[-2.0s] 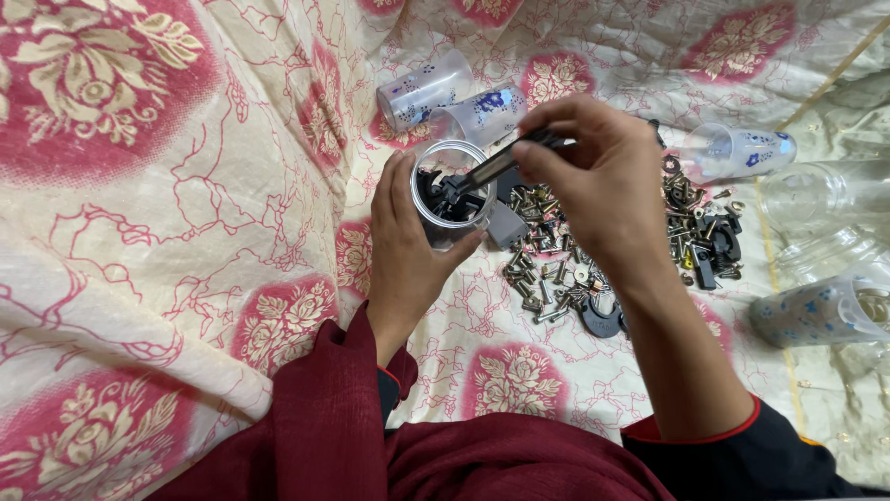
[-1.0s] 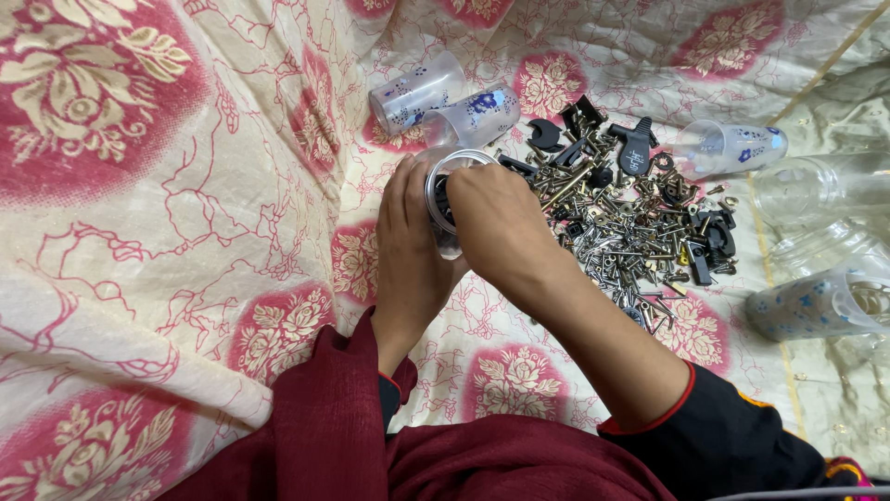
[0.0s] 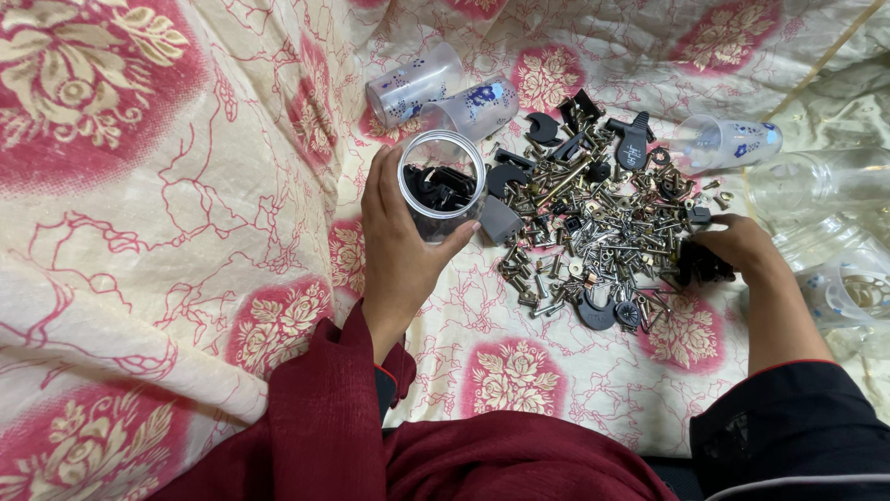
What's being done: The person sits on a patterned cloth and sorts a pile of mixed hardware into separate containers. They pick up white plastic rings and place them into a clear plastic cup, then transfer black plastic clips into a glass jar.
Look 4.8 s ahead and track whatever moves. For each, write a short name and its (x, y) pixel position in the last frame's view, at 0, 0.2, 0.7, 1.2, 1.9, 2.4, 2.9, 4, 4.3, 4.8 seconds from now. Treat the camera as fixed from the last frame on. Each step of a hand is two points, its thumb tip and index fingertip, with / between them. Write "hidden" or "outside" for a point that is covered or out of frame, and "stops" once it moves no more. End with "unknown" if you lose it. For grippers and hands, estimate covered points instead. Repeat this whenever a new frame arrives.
black plastic latch piece: (699, 259) (699, 266) (682, 187) (490, 171) hidden hidden hidden hidden hidden hidden
small round black plastic piece: (598, 171) (598, 171) (598, 171) hidden hidden (594, 171) (604, 163) (546, 112) hidden hidden
right hand: (695, 237)/(710, 226) (694, 247)/(722, 249) (713, 179)/(703, 150) (522, 159)/(513, 134) (517, 175)/(516, 172) (599, 176)/(607, 152) (608, 157)/(605, 159) (548, 111)/(538, 118) (465, 151)/(469, 120) (529, 169)/(525, 159)

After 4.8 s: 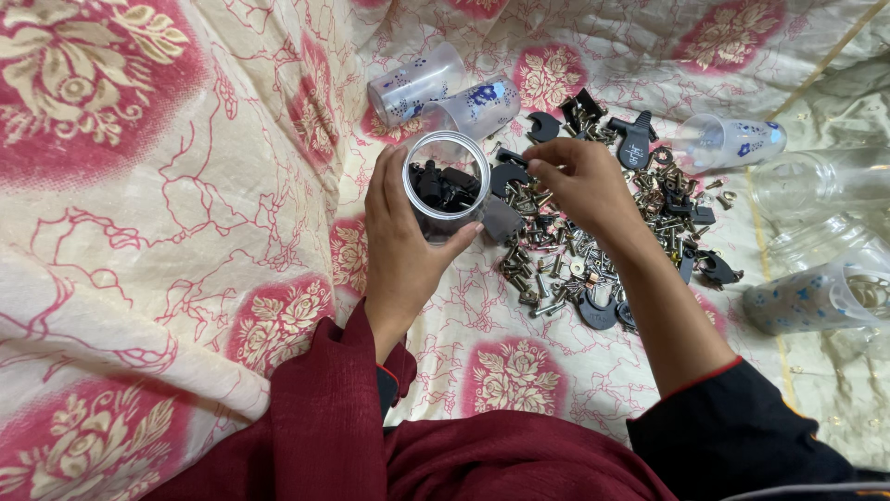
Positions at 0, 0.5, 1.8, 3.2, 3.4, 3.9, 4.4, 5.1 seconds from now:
clear open jar: (446, 182) (437, 181) (411, 181) (414, 193) (415, 193) (430, 184) stops
black notched plastic clip: (506, 178) (506, 178) (470, 181) (401, 161) hidden hidden hidden hidden
black plastic angle bracket: (512, 157) (512, 157) (512, 157) (512, 157) (512, 157) (512, 157) (504, 147) (504, 105)
left hand: (477, 230)/(397, 147) (472, 227)/(390, 148) (453, 215)/(352, 156) (466, 228)/(383, 155) (468, 224)/(379, 151) (467, 224)/(372, 153) (465, 228)/(373, 156) (469, 230)/(383, 153)
right hand: (536, 168)/(531, 158) (514, 182)/(513, 155) (466, 187)/(466, 171) (413, 180)/(442, 160) (406, 153)/(423, 152) (527, 170)/(526, 159) (513, 161)/(515, 140) (534, 109)/(514, 109)

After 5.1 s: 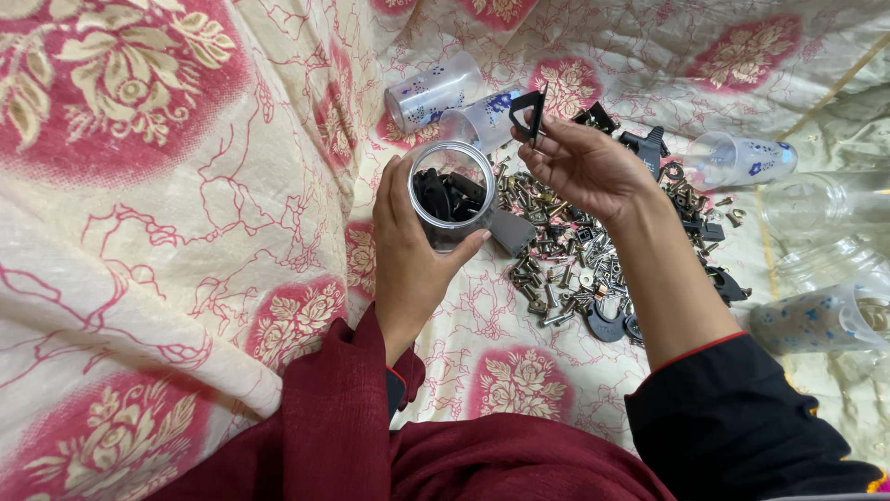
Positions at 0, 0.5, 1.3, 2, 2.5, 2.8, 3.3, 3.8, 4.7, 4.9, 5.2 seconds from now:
clear open jar: (452, 192) (453, 195) (450, 190) (449, 186) (449, 188) (453, 189) (454, 172) (456, 174) (464, 172) stops
black plastic angle bracket: (528, 116) (461, 187) hidden hidden hidden hidden hidden hidden hidden hidden hidden
black crescent plastic clip: (557, 136) (557, 136) (557, 136) (551, 132) (549, 147) (551, 95) (475, 152) (453, 171) hidden hidden hidden
left hand: (484, 236)/(403, 158) (487, 237)/(406, 159) (483, 234)/(402, 155) (483, 232)/(399, 151) (482, 234)/(401, 153) (486, 234)/(406, 154) (494, 214)/(409, 140) (494, 215)/(410, 142) (498, 214)/(414, 141) stops
right hand: (551, 118)/(531, 118) (487, 192)/(478, 174) (570, 126)/(574, 118) (545, 151)/(573, 129) (545, 155)/(566, 133) (556, 93)/(554, 85) (470, 164)/(477, 133) (470, 171)/(477, 150) (602, 148)/(605, 133) (683, 247)/(699, 222) (704, 298)/(733, 277)

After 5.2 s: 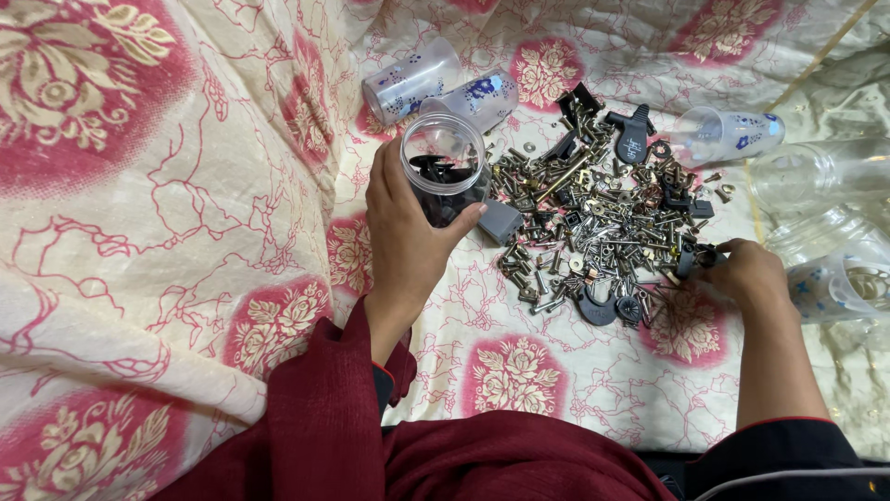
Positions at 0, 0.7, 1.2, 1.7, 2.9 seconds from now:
clear open jar: (445, 167) (455, 174) (456, 176) (456, 175) (465, 186)
dark crescent plastic clip: (595, 309) (595, 309) (613, 300) (605, 297) (550, 171)
left hand: (481, 209)/(393, 139) (491, 219)/(404, 145) (492, 220)/(406, 147) (489, 217)/(409, 144) (498, 232)/(416, 151)
right hand: (696, 277)/(723, 255) (631, 287)/(666, 291) (587, 303)/(631, 312) (575, 301)/(634, 295) (524, 205)/(533, 139)

